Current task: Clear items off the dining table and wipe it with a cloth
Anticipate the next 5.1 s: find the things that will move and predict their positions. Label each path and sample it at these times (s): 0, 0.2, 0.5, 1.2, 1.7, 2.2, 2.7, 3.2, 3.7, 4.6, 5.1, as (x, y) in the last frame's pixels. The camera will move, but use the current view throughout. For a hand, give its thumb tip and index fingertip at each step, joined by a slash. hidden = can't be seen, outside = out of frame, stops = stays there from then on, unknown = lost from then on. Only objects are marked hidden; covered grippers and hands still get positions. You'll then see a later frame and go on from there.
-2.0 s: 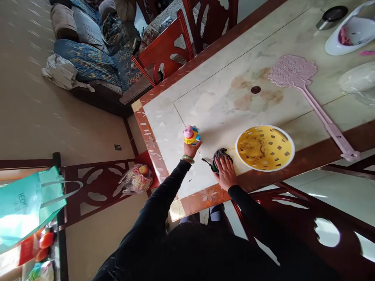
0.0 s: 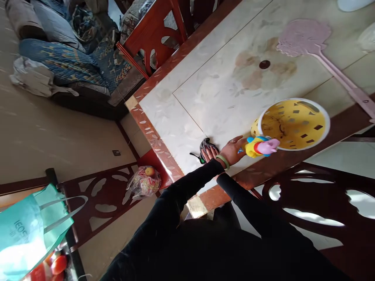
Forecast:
dark grey and green cleaning cloth: (207, 150) (215, 153) (210, 152) (192, 87) (187, 147) (194, 112) (196, 72) (185, 115) (170, 74) (177, 62) (160, 79)
left hand: (246, 150)/(248, 139) (217, 151)/(216, 140) (178, 146)/(172, 136) (167, 135)/(160, 126) (168, 133)/(161, 125) (155, 115)/(151, 106) (156, 118)/(152, 109) (157, 117)/(153, 108) (157, 119)/(153, 110) stops
right hand: (203, 162)/(201, 148) (203, 162)/(203, 149) (200, 161)/(204, 147) (183, 94)/(187, 84) (178, 151)/(182, 140) (186, 112)/(192, 103) (186, 79)/(193, 69) (177, 119)/(182, 110) (163, 82)/(167, 73) (168, 68)/(172, 61) (156, 87)/(156, 81)

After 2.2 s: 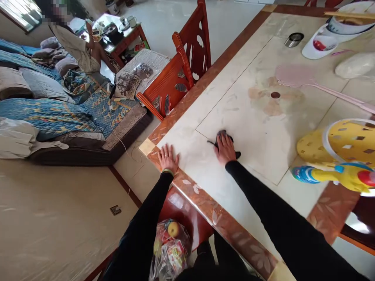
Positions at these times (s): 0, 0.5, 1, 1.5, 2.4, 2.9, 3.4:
dark grey and green cleaning cloth: (223, 144) (213, 108) (215, 149) (185, 113) (189, 102) (176, 118) (160, 142)
left hand: (177, 155)/(170, 146) (177, 157)/(171, 148) (179, 157)/(172, 147) (179, 159)/(172, 149) (180, 160)/(174, 150) (182, 160)/(174, 149) (181, 160)/(179, 154)
right hand: (214, 146)/(217, 136) (204, 115)/(207, 106) (206, 154)/(207, 144) (180, 121)/(180, 112) (182, 108)/(184, 102) (172, 126)/(170, 121) (160, 150)/(154, 148)

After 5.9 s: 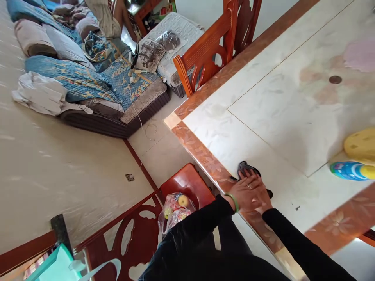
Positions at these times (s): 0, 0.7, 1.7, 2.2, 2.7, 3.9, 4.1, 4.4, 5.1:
dark grey and green cleaning cloth: (248, 173) (189, 140) (243, 162) (257, 154) (241, 151) (237, 177) (231, 144) (222, 90) (259, 104)
left hand: (254, 192)/(259, 180) (180, 134)/(172, 126) (194, 148)/(181, 130) (192, 148)/(181, 129) (193, 147)/(181, 129) (199, 146)/(196, 123) stops
right hand: (237, 178)/(231, 166) (184, 145)/(178, 143) (252, 157)/(261, 150) (271, 139)/(269, 138) (237, 159)/(236, 145) (232, 181)/(230, 166) (226, 149)/(227, 136) (217, 95)/(222, 85) (255, 104)/(261, 95)

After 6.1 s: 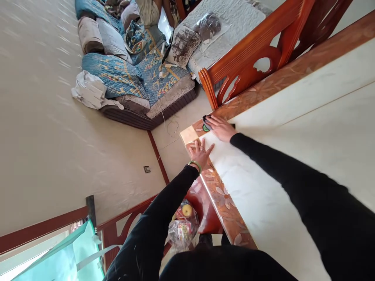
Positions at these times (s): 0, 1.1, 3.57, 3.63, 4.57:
dark grey and green cleaning cloth: (212, 124) (193, 129) (250, 252) (263, 278) (266, 207)
left hand: (212, 170)/(213, 143) (208, 167)/(207, 158) outside/(268, 277) (252, 274)/(266, 268) (223, 190)/(222, 162)
right hand: (212, 128)/(206, 121) (192, 135)/(188, 127) (242, 265)/(232, 246) outside/(240, 261) (262, 210)/(264, 195)

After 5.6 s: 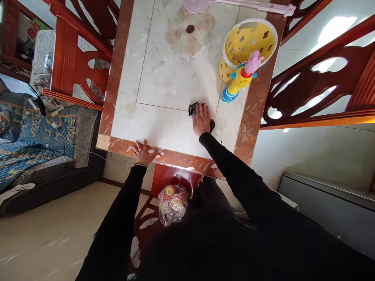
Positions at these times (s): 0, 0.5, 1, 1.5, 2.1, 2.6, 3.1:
dark grey and green cleaning cloth: (199, 113) (238, 122) (220, 140) (198, 79) (195, 114) (162, 84) (197, 73)
left hand: (158, 154)/(143, 141) (176, 143)/(173, 119) (177, 144)/(174, 120) (177, 146)/(174, 121) (157, 136)/(149, 114) stops
right hand: (193, 119)/(196, 107) (233, 127)/(236, 116) (216, 139)/(220, 128) (192, 86)/(195, 72) (192, 119)/(190, 109) (159, 92)/(156, 82) (189, 79)/(193, 68)

